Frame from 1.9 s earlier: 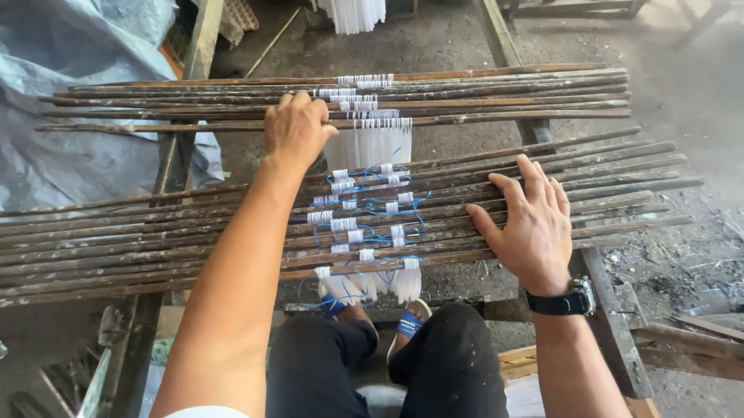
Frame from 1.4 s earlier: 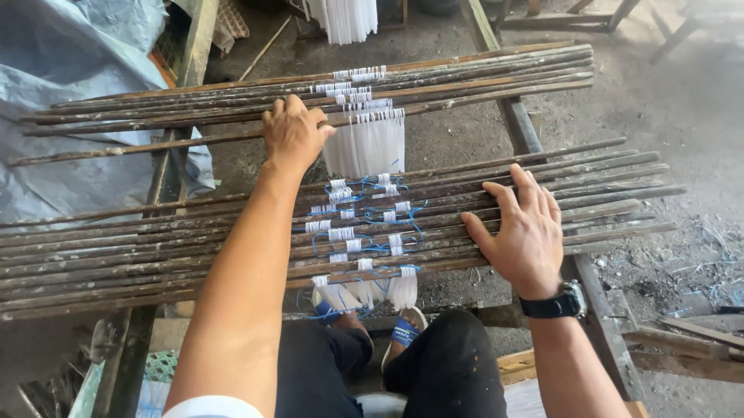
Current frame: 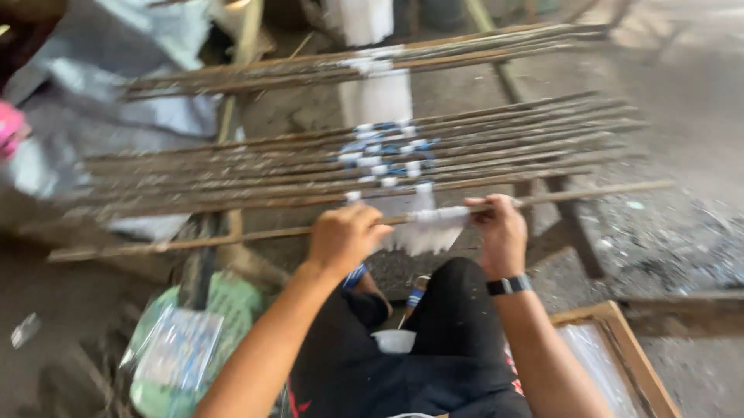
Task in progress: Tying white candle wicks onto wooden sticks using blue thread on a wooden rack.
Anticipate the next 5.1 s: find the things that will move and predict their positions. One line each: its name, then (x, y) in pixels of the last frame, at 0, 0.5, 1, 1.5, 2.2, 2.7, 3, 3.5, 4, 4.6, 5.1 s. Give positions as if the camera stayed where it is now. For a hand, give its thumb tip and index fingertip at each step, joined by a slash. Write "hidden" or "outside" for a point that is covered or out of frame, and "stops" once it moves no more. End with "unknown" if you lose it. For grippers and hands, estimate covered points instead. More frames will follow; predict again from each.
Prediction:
long wooden stick with hanging candles: (363, 223) (363, 228) (353, 225) (358, 225) (353, 226) (355, 233) (354, 227) (360, 227) (360, 225) (346, 226) (340, 228)
thick bunch of white candles: (415, 235) (404, 257) (403, 240) (406, 251) (403, 246) (408, 253) stops
small bunch of white candles: hidden hidden hidden hidden hidden hidden hidden (472, 269) (469, 264) (468, 267) (463, 256)
left hand: (387, 229)/(378, 221) (374, 234)/(366, 223) (379, 231)/(366, 221) (372, 205)/(357, 199) (395, 252)/(382, 257) (403, 237)/(396, 235) (375, 241)/(364, 240) (391, 231)/(376, 213) (403, 236)/(395, 216) (400, 235)/(392, 218) (399, 236)/(389, 221)
right hand: (496, 200)/(488, 202) (501, 212)/(483, 210) (498, 212)/(482, 211) (501, 213)/(483, 212) (454, 235)/(450, 224) (469, 218)/(453, 222) (466, 228)/(458, 237) (461, 242)/(467, 235) (465, 238)/(464, 231) (447, 240)/(453, 238) (453, 236)/(456, 235)

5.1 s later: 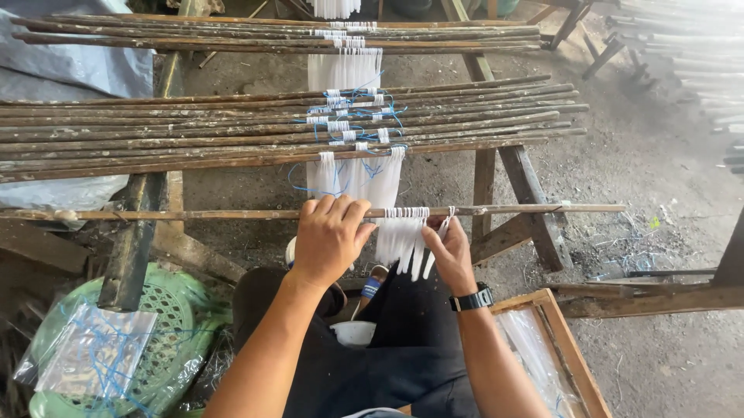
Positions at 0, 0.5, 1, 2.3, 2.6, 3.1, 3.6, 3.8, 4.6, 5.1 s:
small bunch of white candles: (436, 246) (434, 254) (435, 272) (474, 244) stops
small bunch of white candles: hidden hidden hidden hidden hidden (416, 255) (427, 258) (419, 277) (431, 271) (422, 257)
right hand: (426, 226)/(428, 224) (421, 230)/(427, 226) (446, 221)/(439, 229) (460, 235)/(463, 222) (442, 243)/(443, 234) (424, 226)/(423, 225) (421, 233)/(425, 232) (420, 240)/(423, 236) (427, 241)/(431, 230) (430, 222)/(431, 224)

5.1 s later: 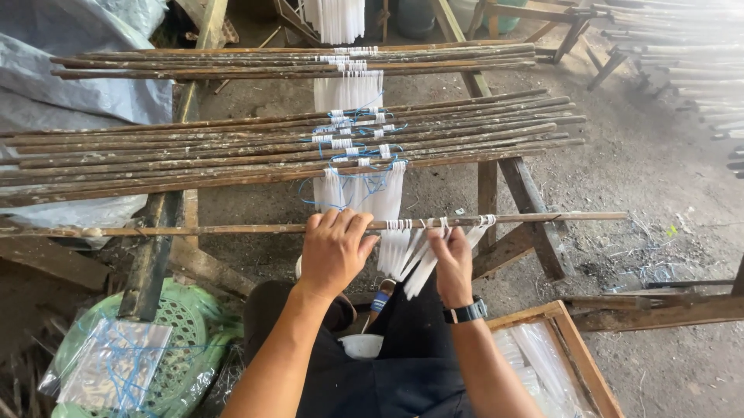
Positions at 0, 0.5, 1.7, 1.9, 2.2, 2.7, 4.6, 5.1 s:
long wooden stick with hanging candles: (316, 226) (313, 228) (313, 228) (313, 228) (313, 228) (314, 226) (346, 205) (346, 203)
small bunch of white candles: (424, 264) (419, 277) (431, 292) (426, 296) (430, 296) (445, 270) hidden hidden
left hand: (378, 238)/(368, 219) (378, 238)/(368, 219) (378, 238)/(368, 221) (379, 238)/(369, 221) (377, 239)/(368, 221) (378, 237)/(369, 220) (123, 379)/(130, 383) (179, 344)/(182, 335)
right hand: (431, 230)/(432, 232) (422, 235)/(420, 230) (433, 280)/(424, 258) (443, 278)/(424, 259) (432, 286)/(427, 268) (444, 255)/(444, 244) (371, 221)/(378, 206) (369, 216)/(376, 207)

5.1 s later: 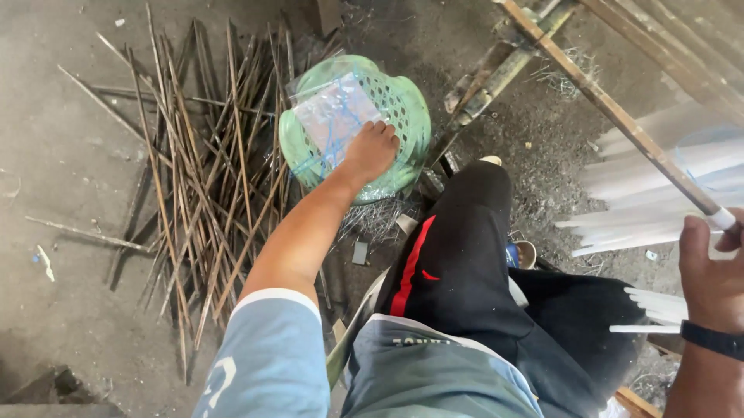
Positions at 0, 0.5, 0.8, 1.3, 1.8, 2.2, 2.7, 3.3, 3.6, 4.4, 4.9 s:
long wooden stick with hanging candles: (680, 181) (676, 182) (663, 175) (663, 175) (663, 175) (663, 175) (663, 175) (663, 175) (663, 175) (663, 175) (664, 181)
piece of blue thread: hidden (377, 150) (564, 177) (678, 298) (644, 276) (654, 289) (703, 375) (691, 380) (694, 366) (714, 322) outside
thick bunch of white candles: (645, 230) (645, 230) (645, 230) (645, 230) (645, 230) (645, 230) (645, 230) (645, 230) (645, 230) (645, 230) (595, 215)
left hand: (385, 149)/(390, 143) (407, 109)/(406, 110) (568, 209)/(549, 208) (644, 337)/(649, 337) (684, 247)/(675, 245) (626, 288)/(615, 276) outside/(736, 370) (695, 383)/(689, 382) (682, 353)/(679, 367) (712, 306)/(702, 309) outside/(739, 143)
right hand: (695, 220)/(720, 220) (688, 219)/(722, 210) outside/(741, 278) (698, 337)/(681, 309) (641, 351)/(619, 348) (700, 376)/(679, 367) (702, 390)/(695, 377) (703, 387)/(698, 382) outside/(738, 396) outside outside

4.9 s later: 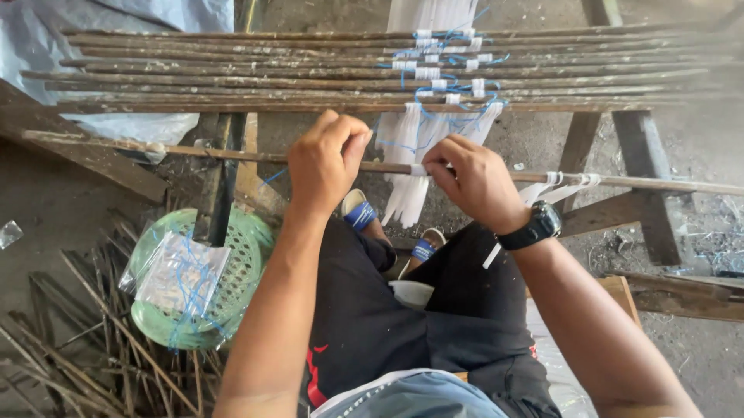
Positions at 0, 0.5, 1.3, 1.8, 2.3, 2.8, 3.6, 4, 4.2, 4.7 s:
long wooden stick with hanging candles: (386, 167) (367, 168) (368, 167) (357, 169) (361, 168) (364, 168) (370, 168) (393, 169) (399, 166) (405, 167)
piece of blue thread: (384, 142) (376, 144) (381, 147) (397, 154) (403, 154) (409, 155) (426, 163) (436, 147) (433, 170) (412, 182)
thick bunch of white candles: (407, 199) (388, 207) (395, 203) (406, 201) (403, 202) (404, 203) (410, 207) (414, 205) (421, 199) (427, 199)
left hand: (367, 132)/(359, 139) (361, 137)/(357, 140) (364, 143)/(359, 149) (385, 166)/(380, 176) (399, 162)/(390, 169) (406, 159)/(396, 168) (428, 166)/(411, 163) (422, 181)/(412, 161) (393, 186)/(370, 180) (406, 200)/(403, 198)
right hand: (426, 164)/(431, 162) (410, 167)/(427, 171) (423, 160)/(440, 163) (430, 161)/(439, 164) (430, 164)/(441, 165) (430, 163)/(440, 165) (433, 161)/(440, 165) (460, 154)/(455, 155) (442, 168)/(442, 175) (435, 160)/(437, 161)

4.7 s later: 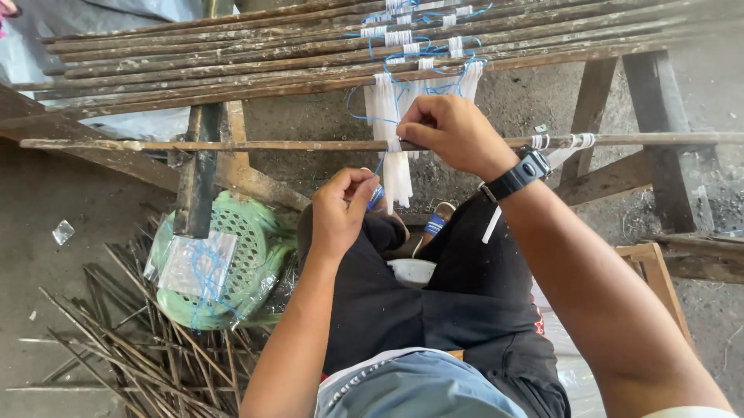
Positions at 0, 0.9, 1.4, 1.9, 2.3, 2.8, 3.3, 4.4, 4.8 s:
piece of blue thread: (381, 161) (414, 132) (436, 103) (408, 129) (409, 127) (408, 177) (408, 215) (456, 185) (448, 185)
left hand: (378, 180)/(376, 178) (398, 110)/(385, 111) (455, 106)/(444, 105) (454, 107)/(447, 106) (452, 106)/(440, 111) (459, 152)/(455, 146) (419, 267)/(424, 267) (454, 178)/(448, 178) (440, 177)/(442, 187)
right hand: (402, 135)/(406, 136) (446, 107)/(445, 111) (462, 89)/(465, 102) (458, 88)/(467, 100) (474, 95)/(467, 89) (474, 146)/(481, 155) (427, 240)/(402, 246) (461, 194)/(460, 207) (457, 175)/(455, 179)

